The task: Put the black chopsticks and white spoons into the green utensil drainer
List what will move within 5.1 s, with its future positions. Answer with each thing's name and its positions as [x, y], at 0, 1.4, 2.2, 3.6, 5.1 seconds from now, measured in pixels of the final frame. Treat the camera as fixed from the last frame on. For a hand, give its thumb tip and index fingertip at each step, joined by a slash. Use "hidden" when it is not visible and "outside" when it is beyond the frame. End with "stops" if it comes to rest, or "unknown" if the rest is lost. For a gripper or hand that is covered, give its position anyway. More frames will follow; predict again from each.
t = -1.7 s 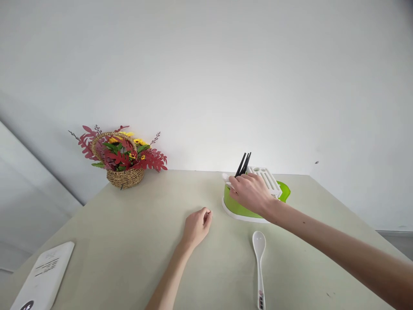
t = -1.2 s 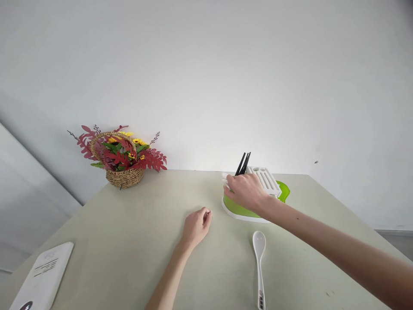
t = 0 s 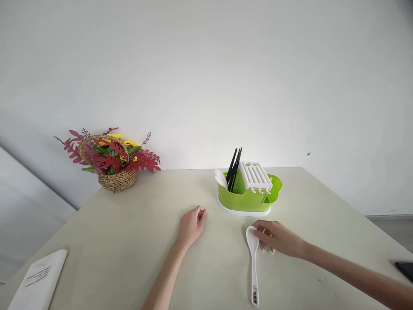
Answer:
green utensil drainer: [248, 193] [248, 193] [248, 193] [282, 185] [306, 181]
white spoon: [254, 260] [233, 185] [294, 176] stops
right hand: [251, 231]/[255, 239] [241, 182]/[238, 190] [235, 193]/[232, 181] [284, 183]/[284, 160] [252, 227]/[249, 211]

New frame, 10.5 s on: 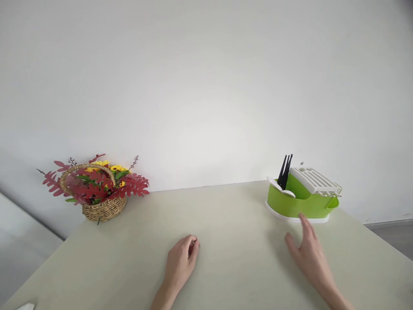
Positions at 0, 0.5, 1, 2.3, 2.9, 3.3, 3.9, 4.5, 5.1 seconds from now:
green utensil drainer: [302, 198] [301, 195] [294, 198] [225, 224] [228, 222] stops
bundle of black chopsticks: [285, 173] [285, 173] [285, 173] [285, 173] [285, 173] [285, 173] [206, 203] [132, 275] outside
left hand: [197, 241]/[197, 250] [198, 241]/[197, 249] [197, 241]/[198, 249] [192, 242]/[196, 245] [164, 212]/[170, 214] [206, 173]/[194, 170] [208, 169]/[212, 182] [96, 189]/[108, 213] [143, 243]/[138, 261]
right hand: [287, 231]/[299, 213] [312, 210]/[331, 195] [304, 220]/[317, 200] [238, 261]/[240, 234] [243, 272]/[240, 254] [229, 293]/[219, 282] [231, 286]/[224, 282] stops

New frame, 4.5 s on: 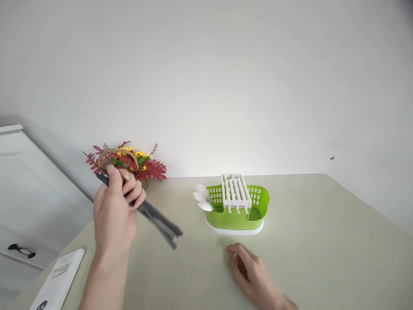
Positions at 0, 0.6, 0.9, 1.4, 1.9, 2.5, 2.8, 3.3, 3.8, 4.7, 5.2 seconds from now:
bundle of black chopsticks: [142, 208] [134, 273] [128, 271] [128, 275] [126, 279] [138, 287] stops
bunch of white spoons: [203, 197] [203, 197] [203, 197] [203, 197] [203, 197] [203, 197] [205, 200] [207, 197] [207, 191] [212, 196] [202, 184]
left hand: [120, 159]/[130, 181] [159, 216]/[155, 230] [161, 221]/[161, 229] [162, 227]/[161, 228] [164, 222]/[162, 218] [209, 209]/[201, 187] [217, 207]/[215, 189] [218, 200]/[216, 191] [213, 185]/[211, 192] [213, 170]/[209, 181] [193, 151]/[189, 165]

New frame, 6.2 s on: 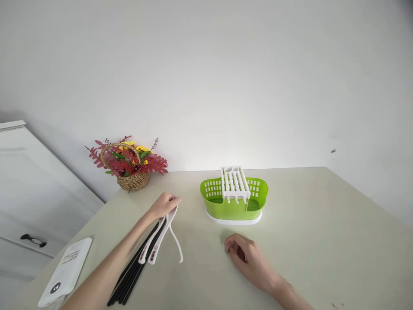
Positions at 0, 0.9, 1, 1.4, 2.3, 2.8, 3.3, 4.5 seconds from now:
bunch of white spoons: [163, 231] [172, 250] [172, 249] [172, 252] [171, 256] [170, 257] [170, 255] [177, 246]
left hand: [181, 199]/[169, 204] [187, 217]/[176, 221] [187, 217]/[176, 222] [188, 218]/[177, 224] [187, 220]/[181, 232] [188, 224]/[182, 231] [183, 219]/[177, 229] [239, 195]/[242, 178]

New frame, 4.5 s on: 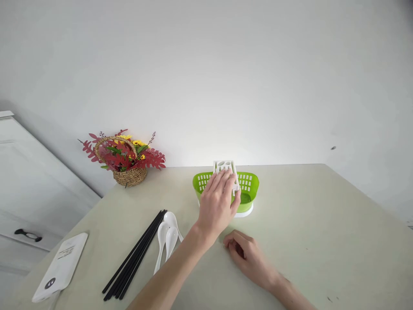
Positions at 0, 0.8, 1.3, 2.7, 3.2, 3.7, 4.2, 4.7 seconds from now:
green utensil drainer: [227, 190] [175, 182] stops
left hand: [238, 191]/[242, 174] [172, 177]/[172, 168] [197, 208]/[199, 204] unknown

